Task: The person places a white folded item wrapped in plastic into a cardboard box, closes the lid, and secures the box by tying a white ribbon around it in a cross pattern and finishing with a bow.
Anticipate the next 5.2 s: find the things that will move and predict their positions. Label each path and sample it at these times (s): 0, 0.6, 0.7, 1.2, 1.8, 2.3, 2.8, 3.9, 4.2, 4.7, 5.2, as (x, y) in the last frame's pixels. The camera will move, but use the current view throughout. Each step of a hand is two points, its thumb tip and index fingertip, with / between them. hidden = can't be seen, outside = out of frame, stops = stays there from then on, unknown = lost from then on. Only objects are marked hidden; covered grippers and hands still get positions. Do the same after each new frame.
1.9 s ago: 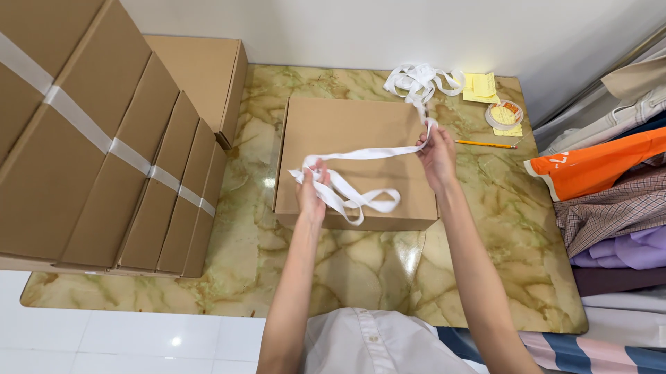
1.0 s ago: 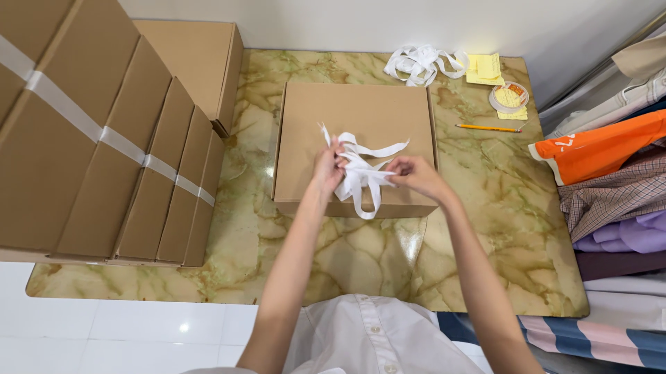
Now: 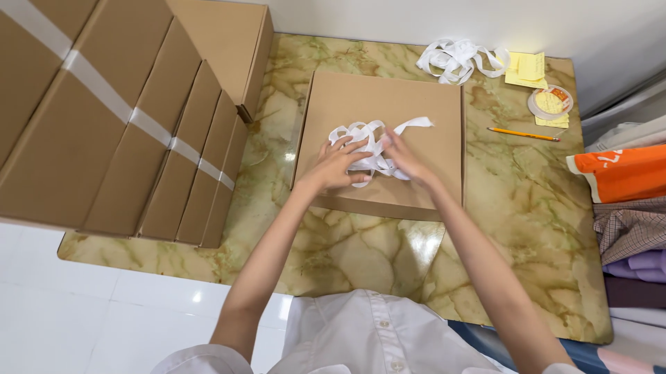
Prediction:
white ribbon: (367, 149) (367, 150) (375, 144) (390, 121) (392, 77) (391, 78) (364, 106) (361, 147) (361, 149) (356, 138) (359, 141)
white ribbon: (458, 59) (458, 59) (458, 59) (458, 59) (461, 55) (464, 42) (433, 69) (409, 110) (407, 105) (405, 122) (399, 117)
left hand: (368, 180)/(371, 157) (373, 195)/(354, 133) (384, 192)/(370, 131) (384, 136)/(383, 118) (389, 95)/(385, 72) (388, 96)/(383, 75) (368, 114)/(363, 104) (365, 137)/(358, 139) (366, 140)/(358, 141) (360, 130)/(356, 129) (363, 132)/(359, 131)
right hand: (378, 138)/(384, 128) (375, 164)/(375, 149) (376, 167)/(371, 153) (441, 127)/(442, 120) (445, 88)/(448, 96) (472, 71)/(478, 69) (403, 144)/(401, 137) (402, 151)/(415, 150) (398, 123)/(410, 120) (407, 136)/(413, 133) (396, 114)/(399, 113)

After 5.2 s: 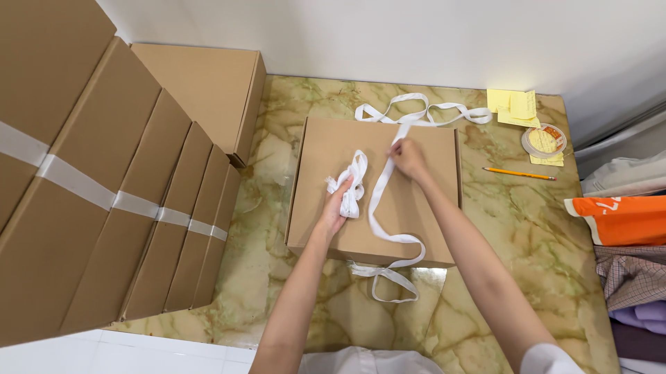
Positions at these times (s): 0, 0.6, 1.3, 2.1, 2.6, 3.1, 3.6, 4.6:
white ribbon: (352, 184) (352, 184) (354, 182) (350, 181) (350, 181) (347, 172) (348, 157) (343, 163)
white ribbon: (391, 158) (388, 183) (378, 170) (397, 216) (391, 196) (402, 231) (413, 249) (413, 219)
left hand: (355, 176)/(351, 173) (356, 177)/(353, 172) (358, 175)/(353, 171) (352, 175)/(351, 174) (353, 174)/(351, 174) (348, 165)/(346, 164) (349, 151)/(348, 150) (344, 155)/(342, 154)
right hand: (388, 153)/(391, 152) (387, 186)/(387, 181) (377, 149)/(391, 146) (413, 202)/(399, 203) (408, 163)/(419, 142) (419, 209)/(421, 207) (402, 211)/(397, 208) (401, 163)/(413, 161)

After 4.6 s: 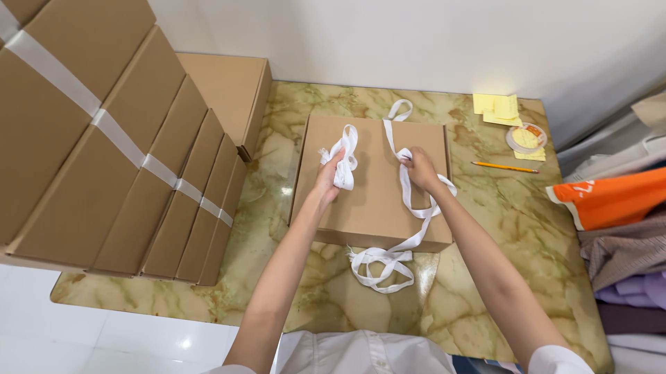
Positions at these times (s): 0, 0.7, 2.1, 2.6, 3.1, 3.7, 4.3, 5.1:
white ribbon: (344, 157) (345, 162) (342, 168) (377, 145) (431, 112) (446, 102) stops
white ribbon: (411, 213) (395, 222) (396, 230) (395, 235) (395, 235) (395, 235) (396, 236) (397, 242)
left hand: (346, 149)/(343, 150) (346, 154)/(345, 155) (343, 158)/(342, 160) (385, 137)/(381, 140) (388, 111)/(387, 115) (379, 128)/(382, 132) (399, 198)/(391, 182) (388, 243)/(395, 234)
right hand: (399, 160)/(409, 158) (397, 172)/(403, 159) (384, 184)/(382, 181) (368, 175)/(374, 124) (432, 111)/(441, 106) (452, 100)/(461, 95) (441, 173)/(439, 170) (401, 247)/(424, 240)

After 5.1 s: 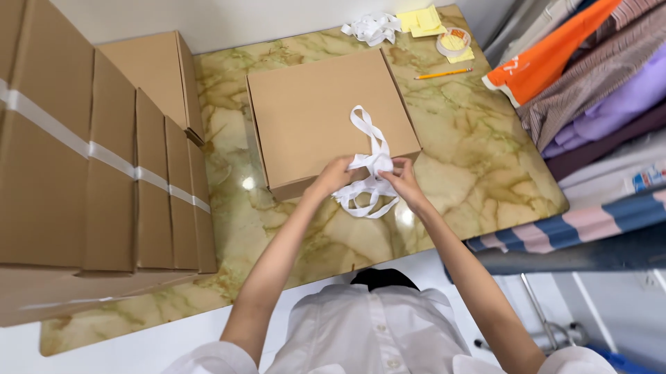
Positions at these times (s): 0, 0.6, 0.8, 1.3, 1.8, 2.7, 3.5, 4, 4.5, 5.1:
white ribbon: (370, 171) (376, 223) (415, 230) (534, 278) (598, 319) (557, 321) (476, 249) (468, 262) (438, 236) (408, 244)
left hand: (364, 170)/(366, 162) (420, 240)/(416, 253) (429, 231)/(432, 247) (502, 242)/(506, 259) (552, 295)/(549, 315) (616, 324)/(612, 324) (426, 235)/(420, 240) (484, 277)/(476, 295) (361, 240)/(358, 258) (332, 268)/(328, 281)
right hand: (376, 171)/(393, 159) (408, 241)/(400, 239) (469, 256)/(463, 255) outside/(648, 339) outside (605, 336)/(596, 330) (571, 283)/(571, 293) (482, 268)/(485, 276) (531, 233)/(537, 255) (493, 232)/(506, 251)

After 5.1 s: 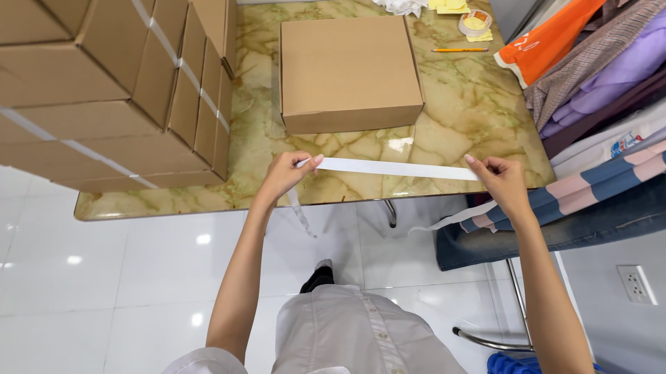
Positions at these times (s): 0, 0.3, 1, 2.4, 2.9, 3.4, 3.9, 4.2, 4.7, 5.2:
white ribbon: (393, 168) (383, 172) (373, 144) (347, 71) (350, 73) (348, 86) (349, 81) (352, 83) (348, 69) (344, 73)
left hand: (322, 160)/(317, 174) (304, 166)/(299, 175) (298, 142)/(290, 151) (282, 61)/(277, 77) (282, 72)/(281, 78) (279, 98)/(279, 100) (273, 71)/(286, 93) (278, 83)/(294, 101) (273, 110)/(282, 116) (270, 108)/(271, 111)
right hand: (467, 159)/(476, 179) (460, 165)/(472, 180) (446, 135)/(462, 138) (413, 64)/(418, 73) (414, 66)/(415, 74) (413, 87)/(410, 91) (414, 90)/(412, 96) (418, 89)/(415, 95) (414, 72)/(409, 79) (448, 71)/(440, 77)

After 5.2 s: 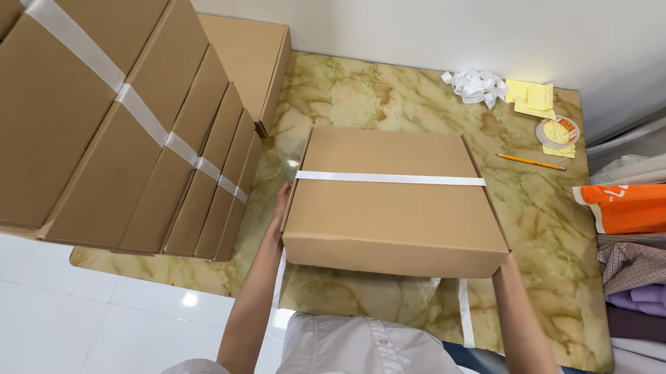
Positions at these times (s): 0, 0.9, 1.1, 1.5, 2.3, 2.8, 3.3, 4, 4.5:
white ribbon: (390, 179) (471, 219) (470, 215) (454, 185) (441, 177) (405, 169) (394, 168) stops
brown cardboard box: (392, 197) (404, 157) (406, 146) (409, 121) stops
left hand: (298, 186)/(298, 190) (280, 160)/(280, 169) (289, 161)/(289, 171) (315, 148)/(318, 150) (341, 152)/(343, 154) (358, 155)/(359, 155) (389, 161)/(392, 160) (397, 172)/(400, 174) (399, 168)/(405, 166)
right hand: (520, 227)/(509, 228) (492, 186)/(486, 189) (496, 184)/(491, 196) (479, 159)/(470, 162) (448, 163)/(445, 160) (408, 160)/(404, 159) (401, 161)/(398, 159) (400, 163)/(401, 164) (402, 165)/(402, 165)

